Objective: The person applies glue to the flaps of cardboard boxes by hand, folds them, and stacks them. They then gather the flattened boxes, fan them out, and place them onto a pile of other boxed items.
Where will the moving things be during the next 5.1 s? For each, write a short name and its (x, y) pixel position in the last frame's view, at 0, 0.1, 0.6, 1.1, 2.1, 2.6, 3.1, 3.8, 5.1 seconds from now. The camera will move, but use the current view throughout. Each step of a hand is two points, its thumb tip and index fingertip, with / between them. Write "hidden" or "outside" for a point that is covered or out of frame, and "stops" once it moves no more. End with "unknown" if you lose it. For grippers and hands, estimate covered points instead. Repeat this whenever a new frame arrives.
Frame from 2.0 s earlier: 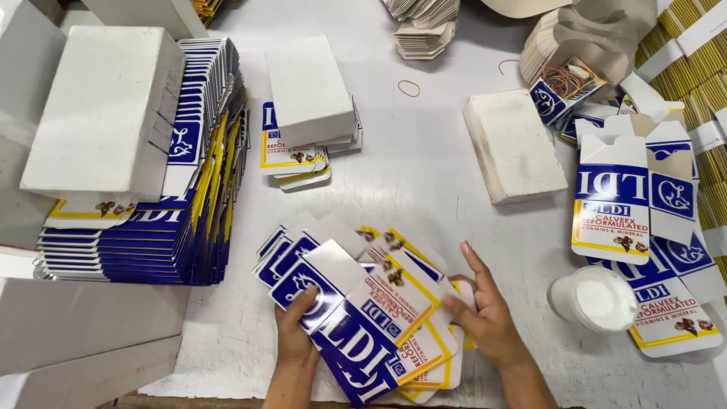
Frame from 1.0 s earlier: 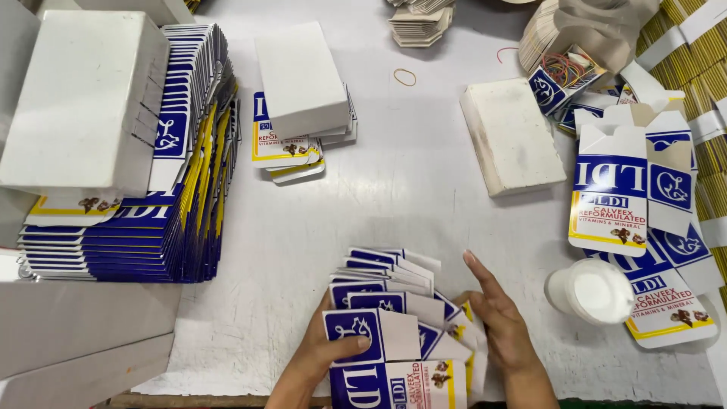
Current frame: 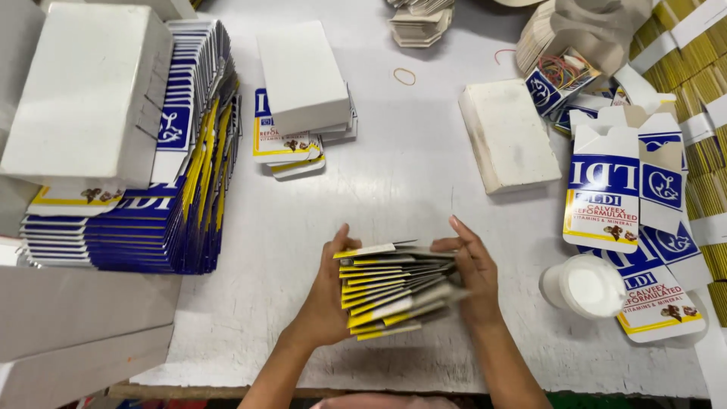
large bunch of flattened blue LDI cartons: (398, 286) (389, 272) (402, 262) (411, 299) (385, 270) (385, 277) (385, 279) (372, 288) (365, 265)
scuffed off-white block: (510, 134) (510, 134) (510, 134) (510, 134) (510, 134) (510, 134) (501, 142) (401, 229) (409, 239)
clean white box: (302, 76) (302, 76) (302, 76) (302, 76) (302, 76) (302, 76) (302, 76) (302, 76) (295, 23)
left hand: (388, 317)/(350, 232) (390, 307)/(339, 226) (412, 296)/(353, 235) (375, 281)/(361, 266) (385, 247)/(371, 216) (373, 261)/(361, 222) (366, 258)/(358, 227) (363, 253)/(347, 220) (330, 158)/(290, 136)
right hand: (462, 255)/(452, 222) (452, 251)/(451, 224) (459, 261)/(453, 240) (420, 375)/(484, 226) (417, 237)/(418, 207) (416, 253)/(425, 220) (482, 163)/(531, 98) (374, 241)/(416, 183) outside

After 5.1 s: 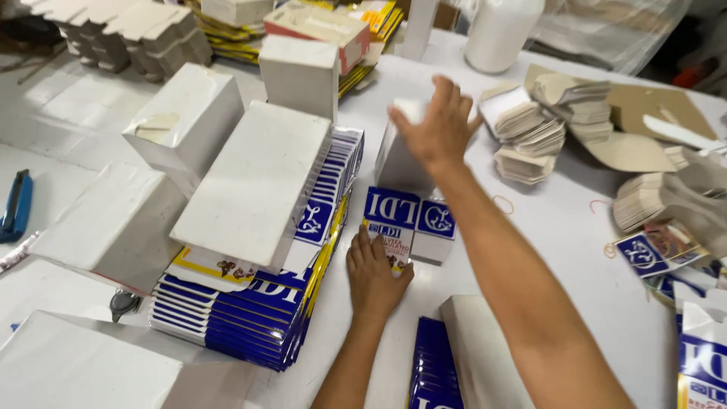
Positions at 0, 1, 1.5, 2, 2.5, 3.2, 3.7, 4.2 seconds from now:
small stack of flattened blue LDI cartons: (407, 225) (397, 223) (562, 313) (561, 354) (613, 333) (686, 333) (696, 341) (673, 324)
left hand: (411, 268)/(377, 238) (409, 272)/(371, 238) (446, 277)/(433, 241) (588, 406)/(583, 373) (644, 337)/(633, 322) outside/(669, 306) outside/(710, 317) (490, 292)/(463, 257)
right hand: (389, 116)/(437, 78) (424, 214)/(464, 195) (590, 313)/(619, 260) outside outside outside outside outside

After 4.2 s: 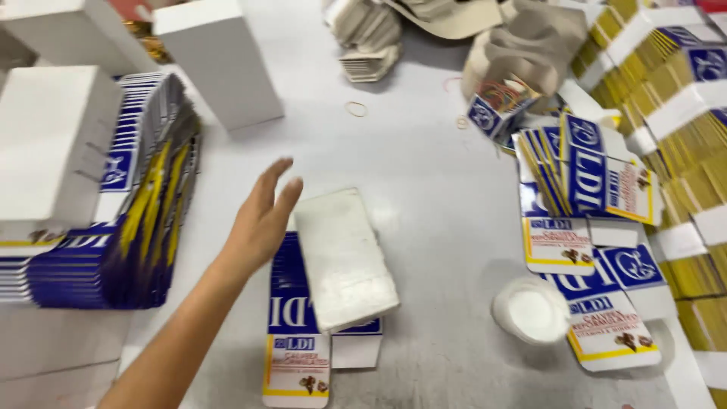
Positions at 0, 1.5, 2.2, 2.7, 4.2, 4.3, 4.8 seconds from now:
large bunch of flattened blue LDI cartons: (307, 322) (320, 302) (253, 163) (253, 156) (267, 185) stops
scuffed off-white block: (345, 259) (345, 259) (345, 259) (345, 259) (345, 259) (439, 199) (320, 146)
clean white box: (222, 62) (222, 62) (222, 62) (245, 49) (250, 124) stops
left hand: (301, 181)/(291, 159) (300, 285)/(286, 254) (265, 163)/(239, 140) (270, 163)/(243, 142) (221, 160)/(209, 149) (218, 161)/(206, 149) (210, 159)/(201, 144)
right hand: (591, 380)/(595, 372) (359, 288)/(404, 244) (278, 151)/(323, 117) (250, 53)/outside (363, 192)/(400, 129) (415, 212)/(457, 140) (312, 140)/(360, 65)

